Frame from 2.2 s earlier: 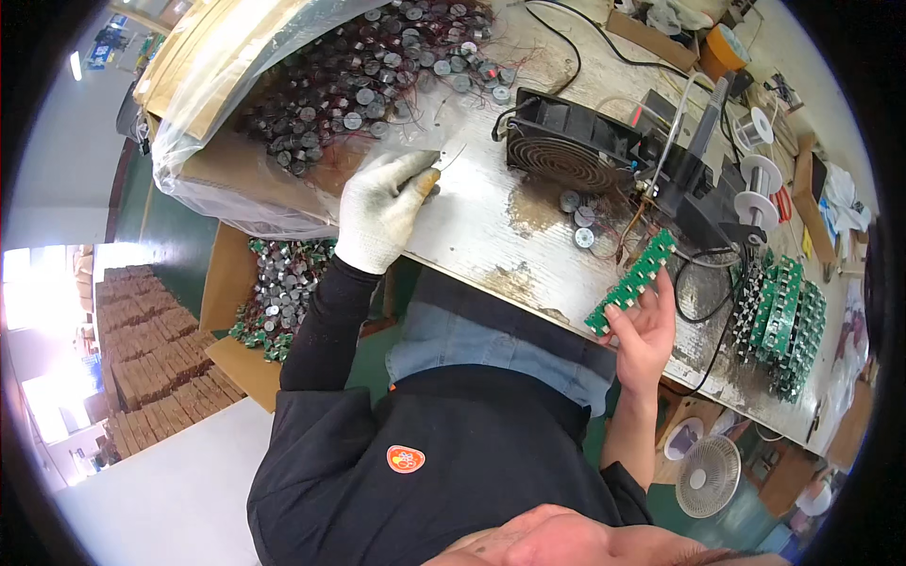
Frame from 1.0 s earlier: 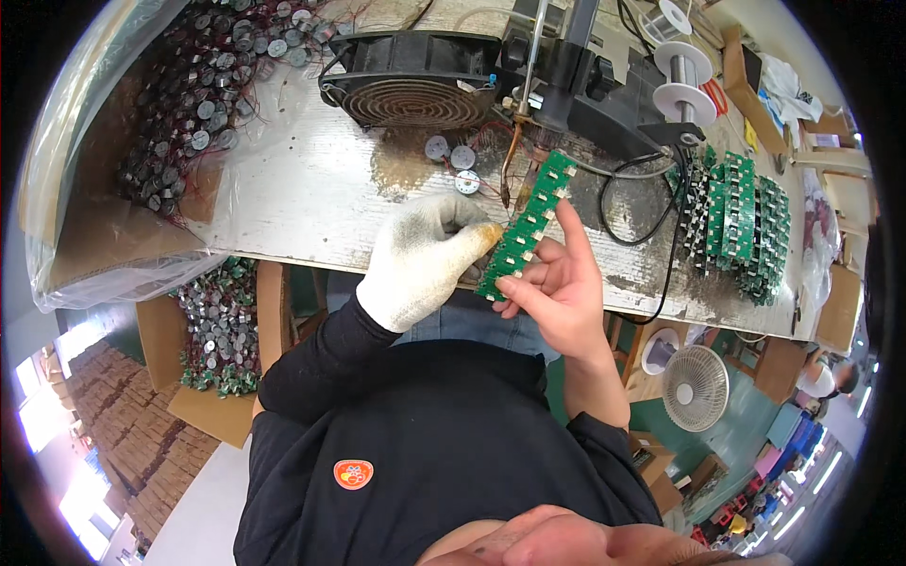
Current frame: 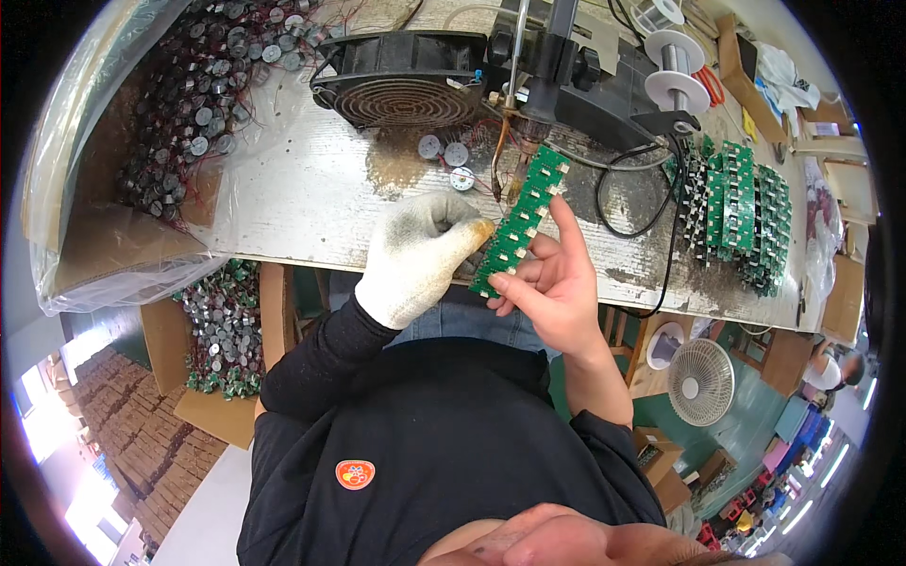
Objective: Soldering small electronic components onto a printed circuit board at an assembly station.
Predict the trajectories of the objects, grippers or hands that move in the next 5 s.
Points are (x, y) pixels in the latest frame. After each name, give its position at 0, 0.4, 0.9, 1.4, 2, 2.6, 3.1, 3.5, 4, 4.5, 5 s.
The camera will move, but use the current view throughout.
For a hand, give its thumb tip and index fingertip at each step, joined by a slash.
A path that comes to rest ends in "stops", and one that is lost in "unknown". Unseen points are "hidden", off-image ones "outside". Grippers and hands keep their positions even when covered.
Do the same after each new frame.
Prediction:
long green circuit board strip: (522, 221) (525, 215) (522, 220) (525, 220) (534, 213) (541, 206) (546, 200) (545, 200) (543, 201) (536, 209) (532, 203)
small round motor with wires: hidden hidden hidden hidden hidden hidden hidden hidden (308, 134) (384, 201) hidden
left hand: (482, 226)/(484, 227) (483, 216)/(485, 223) (482, 225)/(484, 229) (484, 224)/(486, 228) (471, 231)/(459, 211) (255, 136)/(245, 120) (280, 131)/(277, 110) (253, 123)/(258, 115) (333, 184)/(333, 166) (424, 233)/(427, 222) (479, 231)/(479, 232)

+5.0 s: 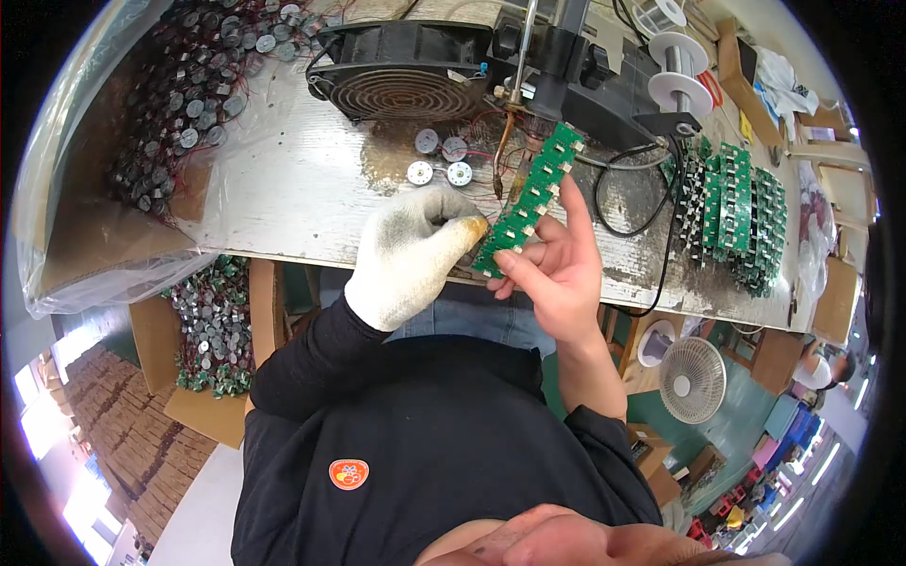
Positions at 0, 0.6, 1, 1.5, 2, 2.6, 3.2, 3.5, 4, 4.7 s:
long green circuit board strip: (531, 200) (538, 192) (533, 197) (531, 200) (532, 197) (534, 199) (535, 198) (533, 190) (549, 193) (532, 188)
left hand: (477, 227)/(476, 229) (476, 220)/(482, 221) (473, 221)/(480, 225) (477, 225)/(479, 228) (477, 221)/(481, 223) (477, 225)/(482, 229) (470, 235)/(465, 225) (418, 216)/(409, 174) (253, 116)/(241, 106) (253, 139)/(249, 128)
right hand: (506, 258)/(559, 175) (514, 251)/(567, 167) (509, 256)/(559, 173) (508, 259)/(557, 176) (509, 259)/(559, 174) (509, 259)/(561, 174) (509, 256)/(560, 174) (510, 247)/(560, 170) (522, 240)/(569, 169) (512, 242)/(556, 168)

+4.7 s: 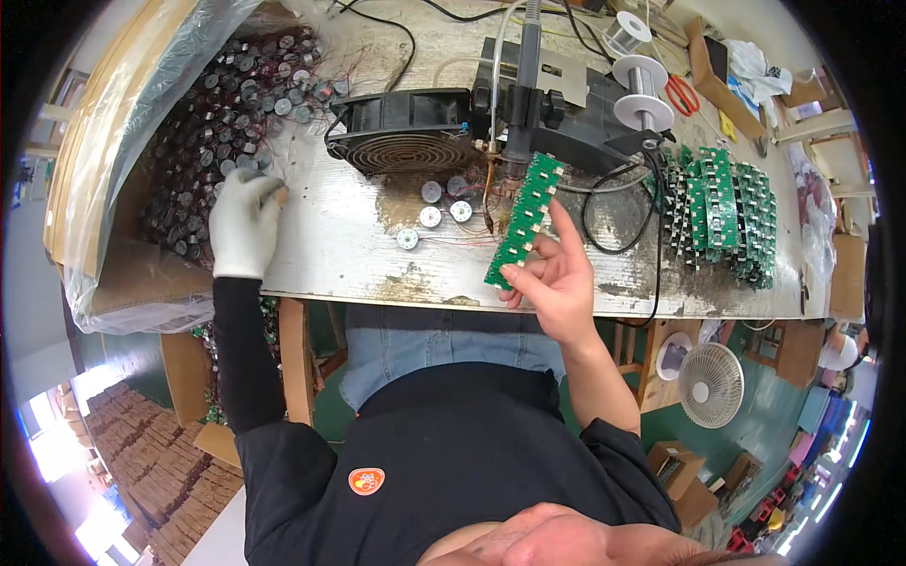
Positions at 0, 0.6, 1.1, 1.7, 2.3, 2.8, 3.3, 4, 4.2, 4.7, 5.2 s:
long green circuit board strip: (525, 221) (532, 220) (529, 216) (532, 209) (533, 205) (531, 212) (532, 210) (529, 211) (536, 208) stops
small round motor with wires: hidden hidden hidden hidden hidden hidden hidden hidden hidden (257, 181) (316, 253)
left hand: (280, 193)/(276, 183) (413, 250)/(415, 246) (465, 266)/(463, 258) (480, 260)/(482, 267) (478, 258)/(483, 263) (476, 257)/(483, 262) (473, 254)/(480, 256) (433, 269)/(422, 237) (285, 183)/(263, 161) (269, 178)/(254, 168) (333, 250)/(315, 241)

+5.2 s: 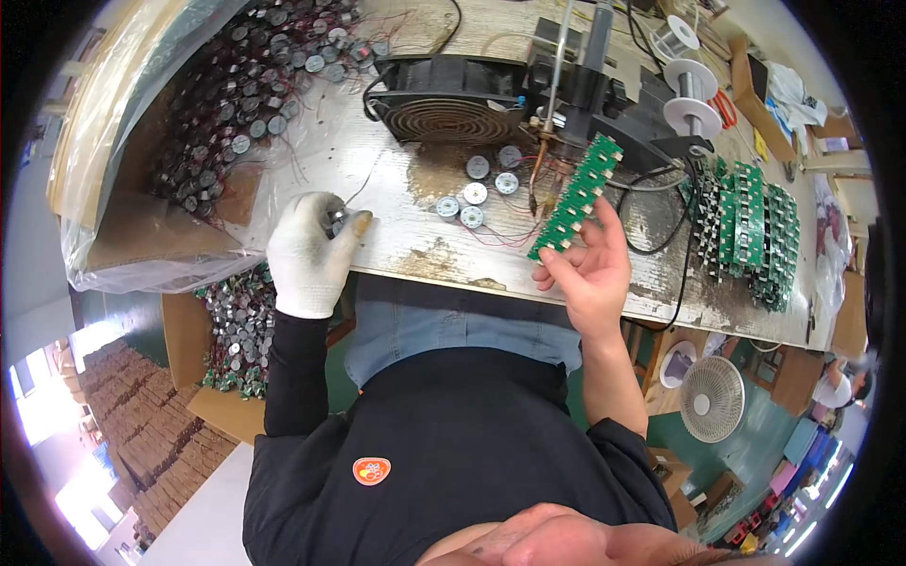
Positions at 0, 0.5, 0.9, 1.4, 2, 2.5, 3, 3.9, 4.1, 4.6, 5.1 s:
long green circuit board strip: (578, 198) (576, 199) (573, 198) (578, 200) (577, 192) (582, 186) (585, 181) (582, 186) (583, 185) (584, 185) (576, 208)
small round motor with wires: (477, 167) (477, 167) (477, 167) (477, 167) (477, 167) (480, 164) (490, 161) stops
small round motor with wires: (507, 183) (507, 183) (507, 183) (507, 183) (507, 183) (506, 180) (511, 178) (523, 171) stops
small round motor with wires: (474, 192) (474, 192) (474, 192) (474, 192) (474, 192) (479, 188) (484, 184) stops
small round motor with wires: (471, 216) (471, 216) (471, 216) (471, 216) (471, 216) (478, 207) (481, 205) (485, 202) (485, 200) (483, 204) (481, 207)
small round motor with wires: (337, 219) (312, 207) stops
small round motor with wires: hidden hidden (341, 272) (394, 192) (434, 225) hidden hidden hidden hidden hidden hidden
left hand: (355, 218)/(336, 206) (291, 167)/(284, 152) (291, 205)/(315, 202) (442, 217)/(446, 209) (514, 254)/(510, 248) (517, 251)/(516, 246) (516, 240)/(517, 238) (515, 241)/(514, 245) (516, 237)/(516, 241) (516, 232)/(517, 239) (499, 270)/(490, 263)
right hand: (549, 254)/(588, 195) (550, 254)/(587, 195) (547, 253)/(586, 195) (550, 256)/(591, 198) (551, 256)/(592, 188) (555, 247)/(597, 181) (558, 241)/(600, 176) (552, 247)/(598, 180) (553, 248)/(597, 180) (553, 245)/(599, 180) (553, 270)/(585, 195)

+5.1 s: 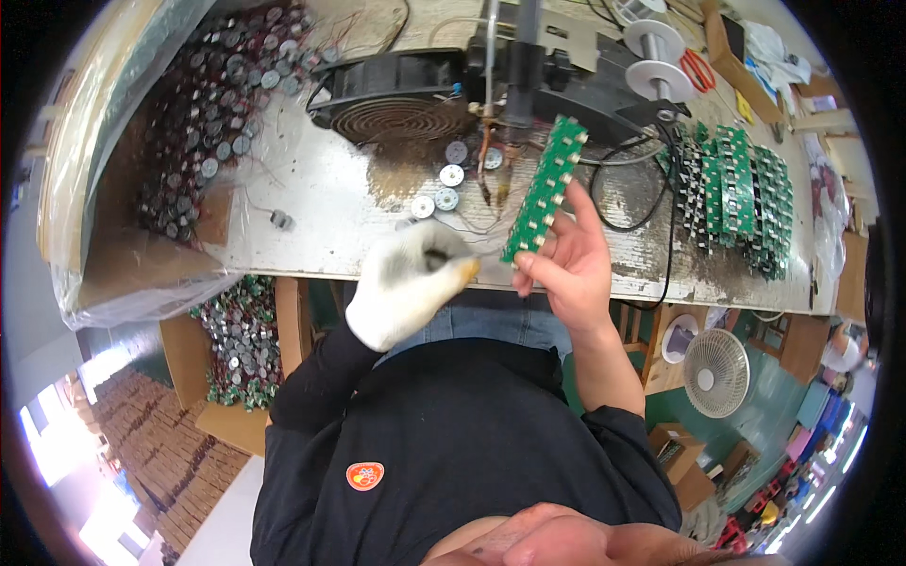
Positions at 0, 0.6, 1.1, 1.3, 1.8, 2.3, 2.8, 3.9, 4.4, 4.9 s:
long green circuit board strip: (546, 191) (615, 286) (611, 194) (597, 174) (601, 173) (612, 167) (651, 195) (626, 200) (644, 199) (629, 188)
left hand: (469, 263)/(461, 256) (631, 308)/(639, 285) (636, 216)/(639, 202) (625, 195)/(631, 192) (620, 199)/(626, 189) (629, 191)/(631, 173) (672, 222)/(674, 202) (647, 220)/(639, 195) (639, 215)/(628, 189) (645, 210)/(644, 177)
right hand: (526, 257)/(556, 176) (686, 290)/(699, 261) (679, 208)/(669, 212) (654, 181)/(644, 184) (667, 177)/(642, 182) (647, 169)/(633, 162) (678, 198)/(656, 186) (646, 197)/(642, 182) (649, 198)/(649, 183) (633, 278)/(693, 201)

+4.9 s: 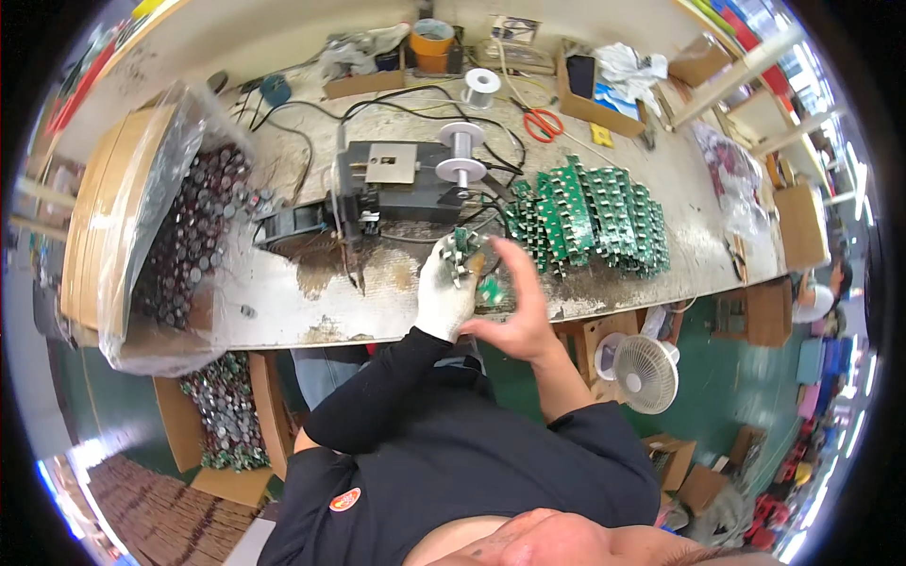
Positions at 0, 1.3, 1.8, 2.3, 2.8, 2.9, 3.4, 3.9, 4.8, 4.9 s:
long green circuit board strip: (460, 252) (184, 381) hidden hidden hidden hidden hidden hidden hidden hidden
short green circuit board strip: hidden hidden hidden hidden (556, 236) (546, 241) (453, 301) (452, 308) (389, 328) (390, 328)
left hand: (477, 263)/(471, 239) (190, 380)/(182, 380) (226, 370)/(213, 364) (232, 307)/(229, 311) (276, 318)/(271, 308) (287, 318)/(283, 306) (326, 313)/(331, 309) (349, 317)/(358, 315) (366, 310)/(370, 311) (367, 309)/(370, 310)
right hand: (468, 314)/(502, 244) outside (326, 516)/(295, 510) (539, 279)/(551, 265) (563, 266)/(566, 260) (556, 280)/(558, 274) (483, 281)/(478, 268) (453, 309)/(468, 276) (390, 333)/(395, 294) (391, 332)/(397, 295)

